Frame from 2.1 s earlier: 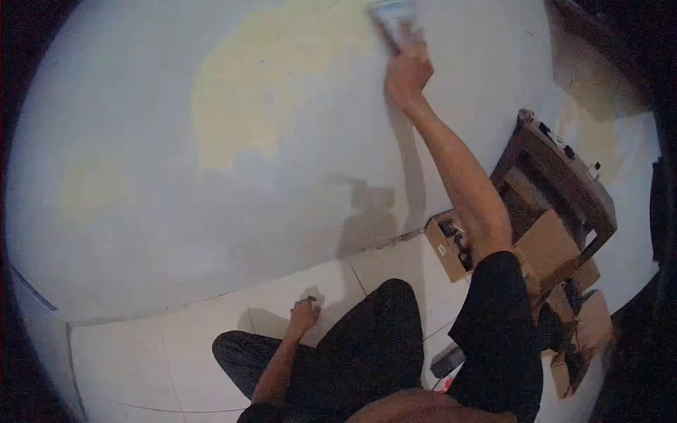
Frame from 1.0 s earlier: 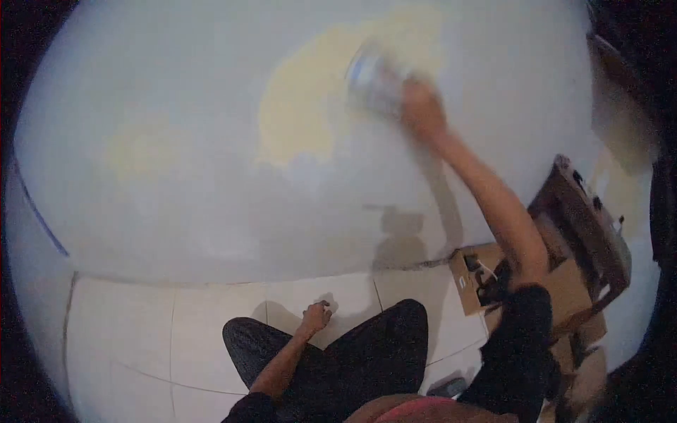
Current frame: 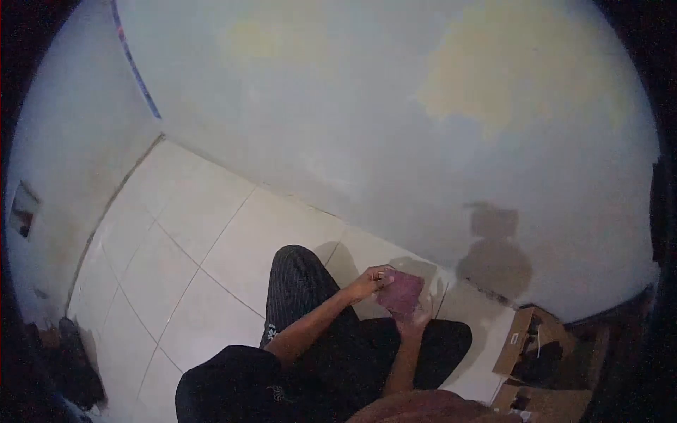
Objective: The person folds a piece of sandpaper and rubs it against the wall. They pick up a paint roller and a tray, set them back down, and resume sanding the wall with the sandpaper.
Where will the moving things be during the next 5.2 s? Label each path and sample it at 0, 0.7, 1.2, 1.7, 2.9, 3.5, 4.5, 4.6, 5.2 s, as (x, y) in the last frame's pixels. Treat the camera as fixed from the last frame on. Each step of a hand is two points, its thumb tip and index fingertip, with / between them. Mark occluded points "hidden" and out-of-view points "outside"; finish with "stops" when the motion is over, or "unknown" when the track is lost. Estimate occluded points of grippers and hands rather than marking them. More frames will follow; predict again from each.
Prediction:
maroon sandpaper sheet with white printed back: (400, 293) (431, 284) (435, 147) (418, 163) (438, 151) (433, 159) (441, 151) (513, 144) (524, 153)
left hand: (393, 277)/(397, 277) (415, 273)/(420, 262) (410, 277)/(418, 273) (408, 273)/(415, 266) (406, 277)/(413, 273) (403, 278)/(408, 273) stops
right hand: (428, 291)/(410, 280) (443, 275)/(444, 271) (476, 142)/(478, 121) (429, 164)/(423, 149) (439, 170)/(428, 156) (445, 170)/(430, 158) (435, 178)/(419, 157) (453, 157)/(450, 133) (462, 160)/(460, 139)

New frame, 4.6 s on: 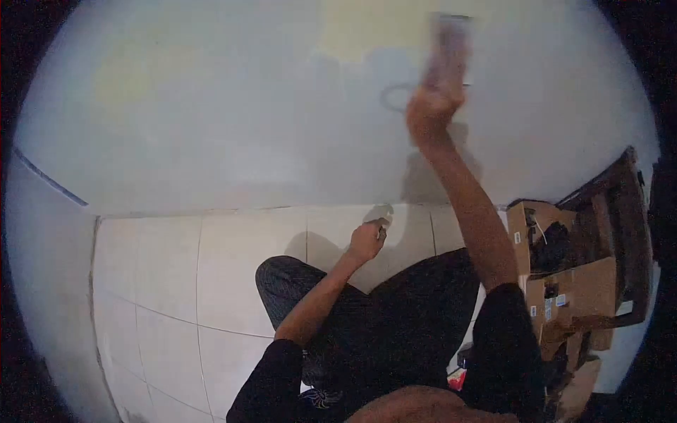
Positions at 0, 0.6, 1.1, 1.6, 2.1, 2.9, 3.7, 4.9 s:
maroon sandpaper sheet with white printed back: (449, 53) (464, 59) (443, 44) (361, 139) (469, 49) (412, 197) (420, 226) (433, 250)
left hand: (383, 230)/(384, 220) (383, 230)/(384, 220) (384, 230)/(385, 221) (383, 234)/(384, 225) (383, 236)/(384, 227) (374, 232)/(375, 224) (408, 258)/(392, 226) (420, 268)/(431, 258)
right hand: (385, 90)/(371, 67) (395, 90)/(385, 68) (415, 82)/(404, 57) (390, 122)/(372, 108) (403, 92)/(394, 62) (429, 191)/(415, 182) (449, 219)/(427, 209) (447, 247)/(438, 234)

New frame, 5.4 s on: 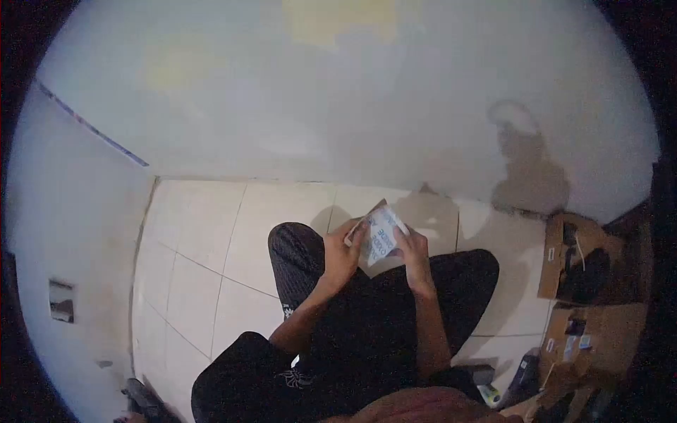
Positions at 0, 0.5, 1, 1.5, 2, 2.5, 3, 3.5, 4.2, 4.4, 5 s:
maroon sandpaper sheet with white printed back: (380, 233) (364, 217) (335, 33) (342, 13) (342, 5) (270, 6) (345, 48) (352, 50) (365, 80) (294, 14) (375, 72)
left hand: (364, 224)/(358, 218) (367, 231)/(371, 195) (327, 54)/(331, 15) (339, 40)/(346, 2) (347, 36)/outside (319, 30)/outside (348, 69)/(351, 35) (343, 67)/(349, 32) (343, 86)/(359, 53) (311, 45)/(303, 2) (362, 86)/(374, 55)
right hand: (394, 227)/(390, 226) (380, 220)/(381, 216) (409, 220)/(411, 211) (406, 222)/(412, 214) (403, 227)/(410, 217) (402, 227)/(409, 218) stops

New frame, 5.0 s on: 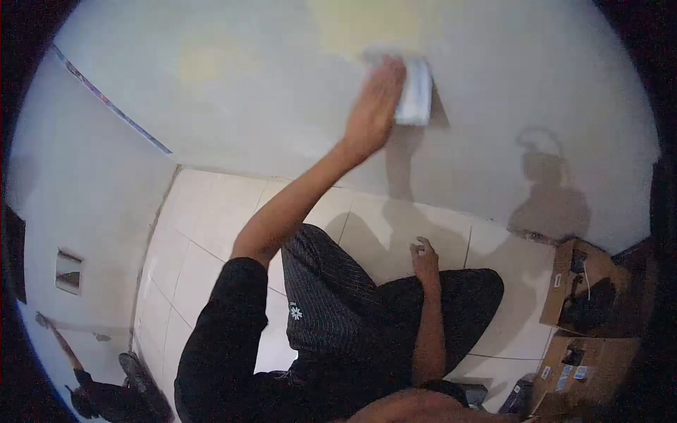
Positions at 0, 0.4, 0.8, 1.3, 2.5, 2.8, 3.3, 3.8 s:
maroon sandpaper sheet with white printed back: (402, 90) (346, 33) (342, 43) (343, 55) (417, 113) (413, 91) (412, 106) (411, 126)
left hand: (389, 102)/(402, 73) (356, 64)/(357, 24) (343, 70)/(346, 31) (345, 76)/(346, 40) (394, 105)/(412, 80) (400, 105)/(411, 76) (386, 102)/(405, 76) (392, 123)/(412, 99)

